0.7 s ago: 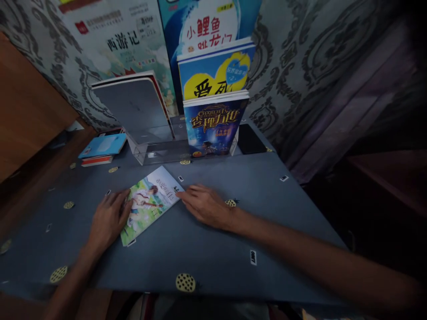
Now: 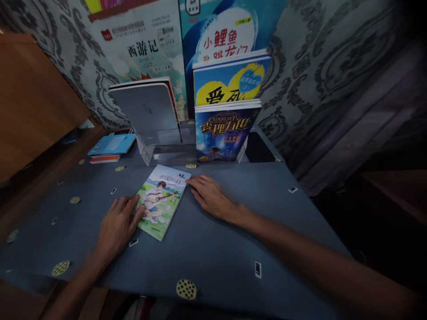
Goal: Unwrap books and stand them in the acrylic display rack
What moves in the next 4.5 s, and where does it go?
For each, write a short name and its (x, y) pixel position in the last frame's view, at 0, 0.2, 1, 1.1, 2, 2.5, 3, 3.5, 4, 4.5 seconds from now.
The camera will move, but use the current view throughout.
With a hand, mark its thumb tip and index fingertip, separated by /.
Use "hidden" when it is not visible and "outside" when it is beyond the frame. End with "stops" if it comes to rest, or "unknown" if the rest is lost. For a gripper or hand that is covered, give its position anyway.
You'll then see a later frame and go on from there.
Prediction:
book with guitar-playing boy on cover: (161, 199) (160, 199) (160, 199) (161, 200) (159, 199) (161, 200) (167, 205) (168, 206) (168, 209) (151, 189)
left hand: (143, 207)/(141, 197) (144, 209)/(141, 197) (158, 236)/(162, 215) (158, 234)/(162, 215) (151, 222)/(160, 214) (155, 174)/(155, 168) (150, 175)/(150, 175) (150, 175)/(150, 180) (153, 184)/(160, 185) (132, 167)/(143, 169)
right hand: (192, 189)/(184, 187) (192, 188)/(184, 185) (173, 215)/(160, 210) (173, 215)/(161, 210) (171, 243)/(157, 244) (177, 210)/(175, 189) (180, 209)/(176, 188) (178, 213)/(175, 189) (177, 210)/(178, 186) (166, 179)/(168, 178)

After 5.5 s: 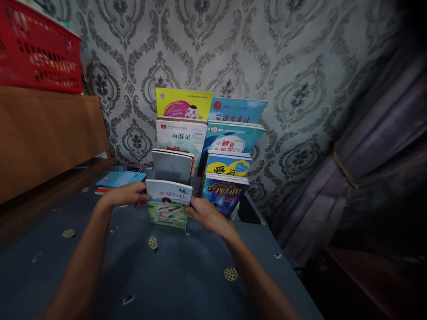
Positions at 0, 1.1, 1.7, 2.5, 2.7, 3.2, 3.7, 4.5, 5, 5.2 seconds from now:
book with guitar-playing boy on cover: (168, 205) (173, 168) stops
left hand: (153, 202)/(149, 199) (156, 163)/(153, 164) (156, 168)/(158, 160) (157, 165)/(160, 166) (156, 162)/(158, 167) (156, 159)/(155, 167) (157, 159)/(159, 161) stops
right hand: (187, 208)/(182, 205) (193, 168)/(189, 170) (190, 175)/(188, 173) (187, 173)/(189, 162) (187, 173)/(190, 160) (187, 180)/(192, 160) (188, 178)/(193, 161) (189, 176)/(193, 162) (189, 170)/(196, 154) (188, 170)/(186, 159)

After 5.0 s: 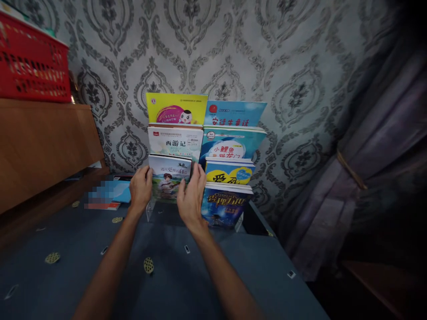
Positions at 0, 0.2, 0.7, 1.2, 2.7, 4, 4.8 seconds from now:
blue-backed book with braided girl on cover: (113, 191) (113, 191) (113, 191) hidden (114, 192) (106, 218) (140, 280)
left hand: (151, 170)/(153, 171) (151, 170)/(154, 170) (151, 170)/(154, 172) (150, 170)/(153, 170) (131, 202)/(126, 192) (103, 239)/(115, 225) outside/(191, 294)
right hand: (185, 180)/(192, 162) (183, 180)/(181, 168) (181, 181)/(184, 165) (182, 181)/(184, 166) (184, 179)/(183, 166) (152, 274)/(142, 276) (167, 264)/(160, 258)

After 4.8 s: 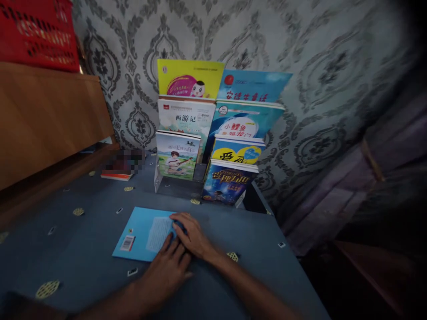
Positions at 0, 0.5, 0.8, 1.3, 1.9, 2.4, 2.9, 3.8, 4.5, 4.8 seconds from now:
blue-backed book with braided girl on cover: (149, 234) (155, 236) (154, 235) (153, 233) (153, 235) (161, 233) (169, 249) (172, 247) stops
left hand: (189, 270)/(191, 248) (152, 227)/(155, 214) (142, 219)/(144, 207) (141, 218)/(143, 207) (156, 267)/(165, 237) (151, 234)/(146, 242) (158, 216)/(156, 222) (159, 221)/(163, 216) (160, 220)/(160, 218) (164, 219)/(166, 216)
right hand: (172, 223)/(166, 219) (173, 226)/(166, 217) (153, 235)/(147, 224) (167, 230)/(170, 211) (175, 231)/(177, 213) (185, 241)/(181, 233) (200, 232)/(198, 242) (157, 240)/(159, 228) (184, 234)/(182, 220) (195, 232)/(192, 219)

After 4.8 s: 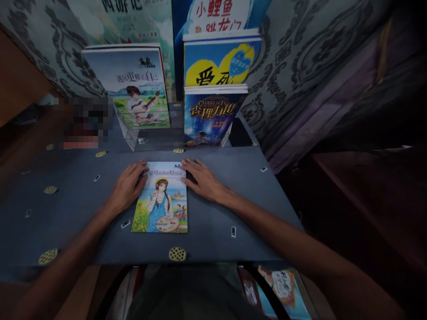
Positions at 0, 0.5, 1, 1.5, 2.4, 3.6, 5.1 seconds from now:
blue-backed book with braided girl on cover: (162, 196) (162, 195) (161, 195) (161, 194) (155, 184) (148, 186) (148, 186)
left hand: (146, 175)/(150, 171) (167, 169)/(173, 167) (166, 169)/(173, 166) (166, 169)/(173, 166) (177, 169)/(173, 157) (175, 171)/(172, 167) (153, 174)/(152, 167)
right hand: (182, 179)/(178, 168) (190, 215)/(176, 209) (146, 270)/(132, 254) (176, 247)/(156, 247) (185, 157)/(176, 156) (185, 150)/(177, 149) (177, 161)/(176, 167)

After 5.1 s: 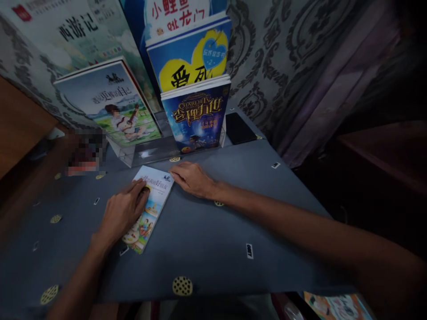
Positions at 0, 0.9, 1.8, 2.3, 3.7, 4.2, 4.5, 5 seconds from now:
blue-backed book with braided girl on cover: (142, 206) (144, 201) (138, 203) (135, 205) (140, 207) (136, 200) (132, 201) (115, 184)
left hand: (146, 191)/(147, 183) (146, 185)/(147, 176) (137, 244)/(147, 222) (131, 241)/(144, 225) (131, 182)/(129, 181) (118, 176)/(119, 174) (114, 177)/(116, 175) (82, 172)/(93, 168)
right hand: (171, 174)/(170, 180) (168, 172)/(169, 179) (168, 182)/(164, 182) (149, 231)/(138, 231) (150, 213)/(160, 180) (152, 196)/(154, 181) (145, 197)/(151, 193) (129, 186)/(132, 183)

